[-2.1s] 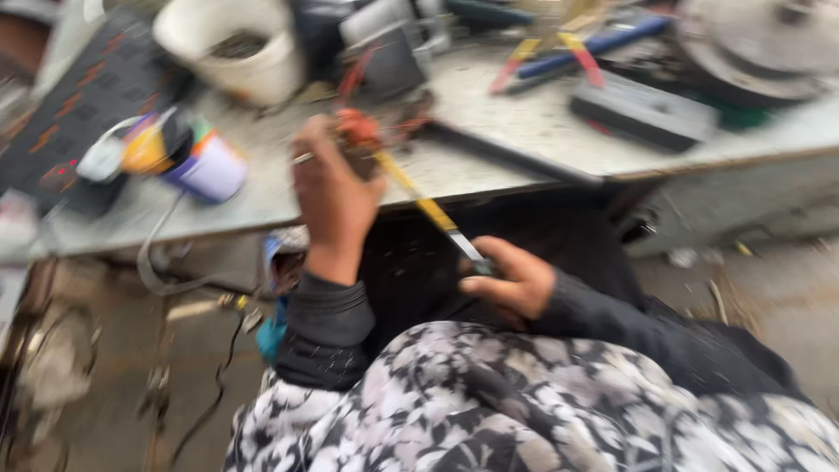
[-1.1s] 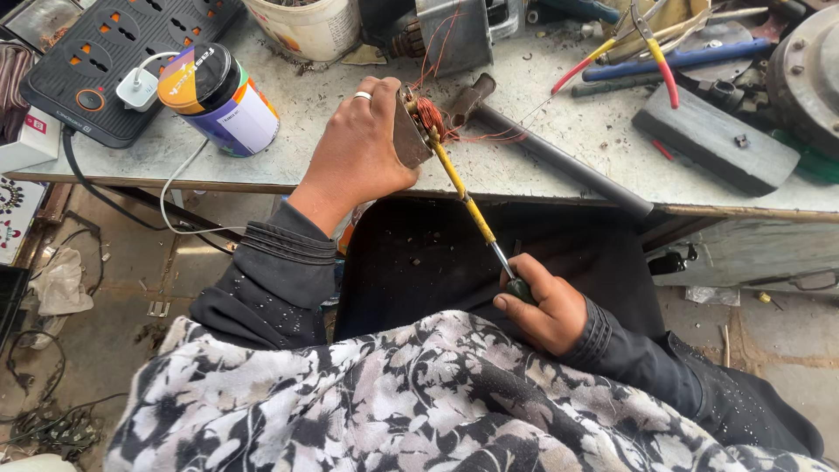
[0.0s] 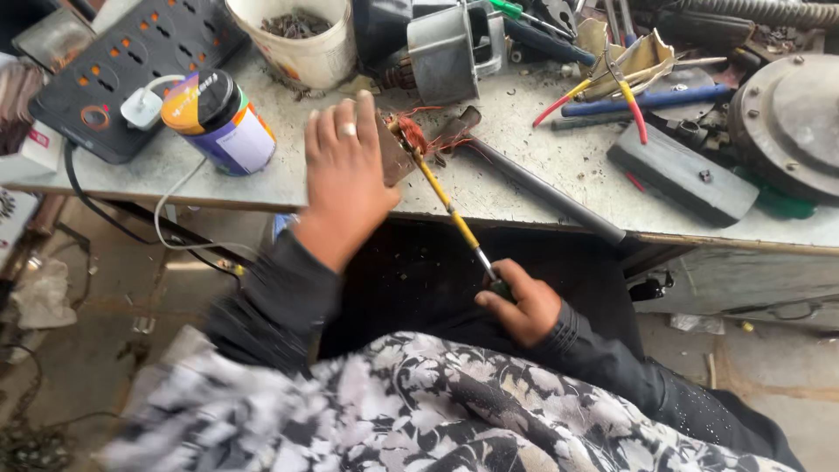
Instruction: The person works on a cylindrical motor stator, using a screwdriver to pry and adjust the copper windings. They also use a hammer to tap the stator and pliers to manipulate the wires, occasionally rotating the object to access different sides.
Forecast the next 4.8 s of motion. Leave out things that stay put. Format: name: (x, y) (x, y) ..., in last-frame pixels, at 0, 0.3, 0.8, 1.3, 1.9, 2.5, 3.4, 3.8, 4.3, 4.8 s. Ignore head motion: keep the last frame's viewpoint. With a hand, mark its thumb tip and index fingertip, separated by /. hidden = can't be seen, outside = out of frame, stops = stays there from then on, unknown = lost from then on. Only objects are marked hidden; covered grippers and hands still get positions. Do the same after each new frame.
motor stator with copper windings: (396, 147) (393, 145) (383, 134) (386, 142) (388, 158) (393, 152) (385, 148) (399, 131) (410, 147) (400, 133)
long screwdriver with green handle and yellow shaft: (467, 233) (462, 239) (454, 229) (481, 224) (458, 223) (468, 223) (418, 223) (423, 211) (492, 212) (433, 216)
left hand: (402, 186)/(361, 96) (416, 177)/(364, 106) (397, 169)/(372, 96) (408, 184)/(367, 109) (424, 186)/(363, 137) (414, 193)/(376, 124) (431, 169)/(384, 123) (437, 160)/(379, 106) (431, 188)/(396, 114) (436, 163)/(379, 109)
right hand: (482, 301)/(490, 283) (474, 313)/(485, 282) (474, 295)/(478, 266) (513, 281)/(517, 252) (478, 291)/(477, 277) (485, 292)/(490, 288) (427, 276)/(431, 301) (414, 266)/(412, 278) (512, 264)/(510, 265) (430, 263)/(428, 282)

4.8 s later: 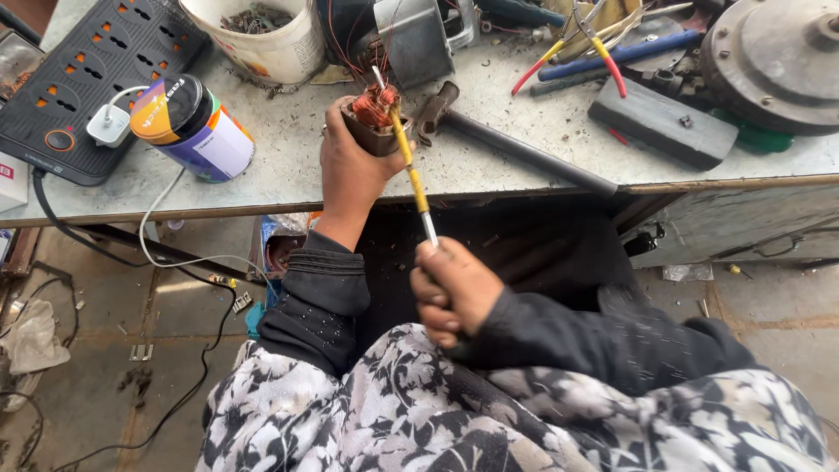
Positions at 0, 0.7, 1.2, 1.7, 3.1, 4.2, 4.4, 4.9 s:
motor stator with copper windings: (375, 121) (372, 141) (364, 176) (367, 125) (338, 112) (359, 138) stops
long screwdriver with green handle and yellow shaft: (421, 199) (468, 210) (460, 212) (464, 172) (426, 168) (569, 136) (546, 141) (524, 104)
left hand: (415, 147)/(351, 97) (404, 177)/(341, 101) (373, 201)/(370, 143) (371, 109)/(343, 97) (370, 139)/(322, 87) (363, 154)/(325, 117) (375, 157)/(324, 113) (371, 158)/(322, 122)
right hand: (423, 246)/(424, 266) (495, 271)/(498, 245) (510, 261)/(514, 236) (499, 232)/(491, 225) (464, 232)/(458, 194) (603, 220)/(604, 159) (589, 214)/(584, 162) (567, 149)/(555, 127)

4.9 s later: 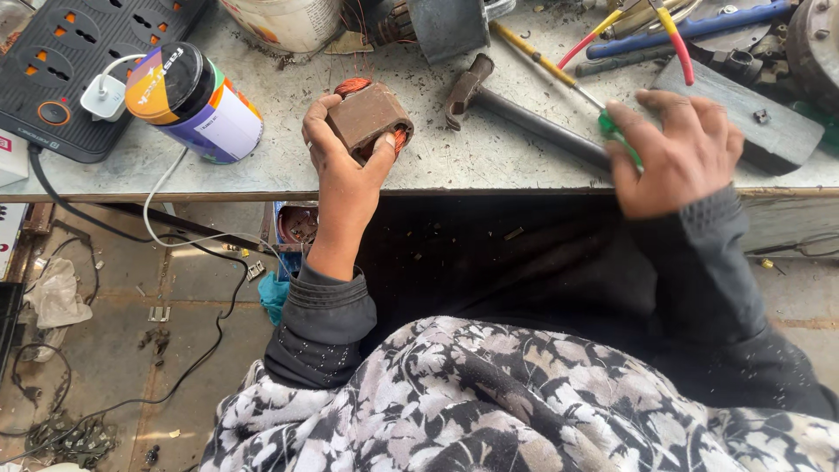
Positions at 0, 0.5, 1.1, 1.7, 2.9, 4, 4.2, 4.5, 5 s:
motor stator with copper windings: (368, 121) (371, 119) (372, 117) (373, 121) (380, 111) (372, 110) (376, 109) stops
long screwdriver with green handle and yellow shaft: (572, 83) (594, 95) stops
right hand: (620, 142)/(608, 116) (439, 170)/(403, 127) (447, 167)/(406, 124) (556, 150)/(560, 113) (426, 165)/(388, 137) (395, 134)/(393, 64) (394, 137)/(390, 62) (397, 139)/(400, 65) (388, 144)/(402, 76)

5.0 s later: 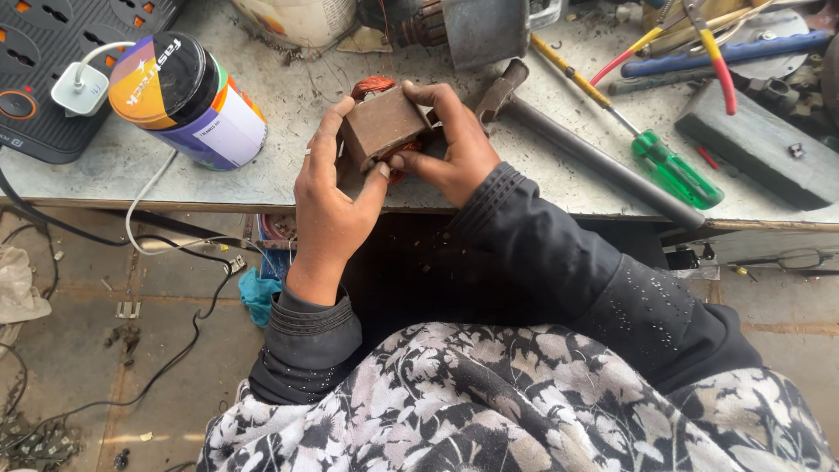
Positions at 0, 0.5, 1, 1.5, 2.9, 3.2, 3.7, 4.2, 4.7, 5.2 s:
motor stator with copper windings: (385, 125) (381, 126) (375, 127) (381, 130) (397, 121) (416, 139) (379, 140) (381, 152) (391, 154) (364, 115)
long screwdriver with green handle and yellow shaft: (620, 118) (620, 118) (620, 118) (620, 118) (620, 118) (648, 117) (677, 195) (557, 239) (476, 221) (433, 221)
left hand: (381, 165)/(341, 100) (390, 162)/(337, 104) (385, 154)/(328, 108) (387, 169)/(335, 108) (442, 154)/(346, 70) (422, 188)/(413, 81) (403, 178)/(365, 96) (416, 204)/(386, 109) (396, 209)/(377, 90) (401, 146)/(324, 84)
right hand: (392, 161)/(409, 88) (406, 159)/(401, 76) (398, 151)/(395, 78) (405, 157)/(396, 76) (578, 183)/(571, 129) (696, 159)/(702, 145) (715, 290)/(733, 238) (616, 297)/(611, 257) (517, 283)/(516, 256) (483, 292)/(452, 290)

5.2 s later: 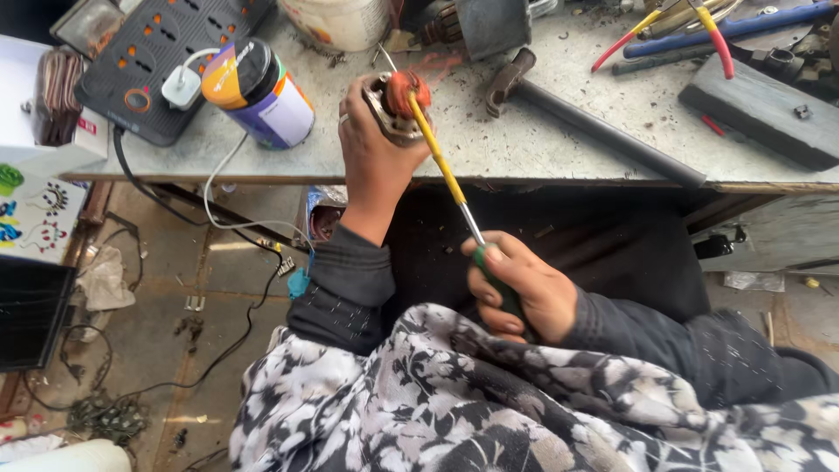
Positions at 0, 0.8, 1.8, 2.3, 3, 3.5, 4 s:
motor stator with copper windings: (399, 106) (402, 102) (425, 141) (430, 97) (424, 98) (431, 101) (429, 93)
long screwdriver with green handle and yellow shaft: (456, 194) (492, 151) (524, 185) (511, 158) (504, 159) (528, 130) (492, 158)
left hand: (431, 134)/(366, 79) (431, 135)/(366, 66) (436, 184)/(411, 129) (474, 150)/(385, 74) (454, 139)/(406, 66) (454, 151)/(408, 62) (467, 133)/(400, 60)
right hand: (499, 253)/(472, 254) (541, 217)/(541, 184) (566, 249)/(566, 218) (547, 228)/(537, 207) (536, 231)/(543, 189) (587, 194)/(583, 156) (521, 234)/(512, 223)

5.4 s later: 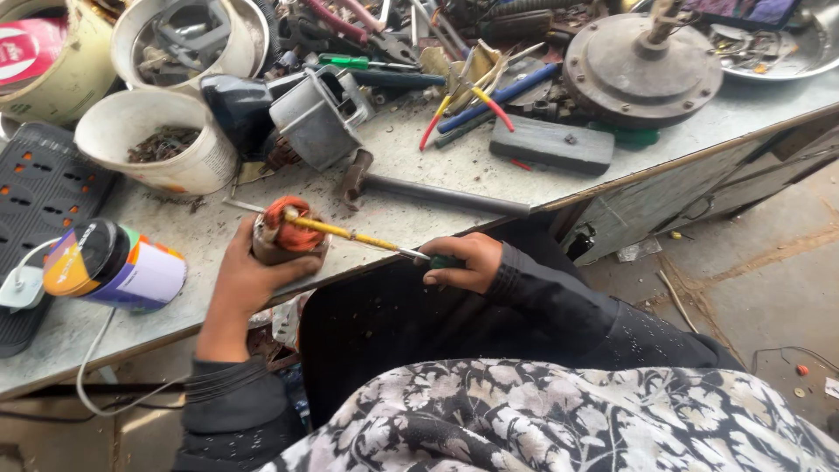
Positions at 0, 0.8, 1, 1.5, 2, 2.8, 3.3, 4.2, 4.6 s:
motor stator with copper windings: (288, 232) (280, 232) (291, 236) (277, 200) (278, 211) (308, 213) (254, 218) (352, 242) (356, 245)
long screwdriver with green handle and yellow shaft: (367, 240) (360, 254) (365, 251) (306, 269) (338, 241) (416, 233) (498, 156) (448, 175) (448, 175)
left hand: (315, 265)/(284, 216) (298, 279)/(255, 179) (319, 267)/(276, 193) (313, 210)/(239, 180) (311, 239)/(248, 179) (340, 239)/(276, 184) (249, 215)/(248, 184) (290, 241)/(365, 217) (307, 240)/(362, 223)
right hand: (433, 280)/(419, 259) (433, 292)/(420, 277) (430, 285)/(417, 275) (322, 310)/(329, 319) (392, 275)/(387, 249) (503, 266)/(492, 242) (552, 198)/(551, 163) (413, 265)/(398, 237) (361, 258)/(335, 215)

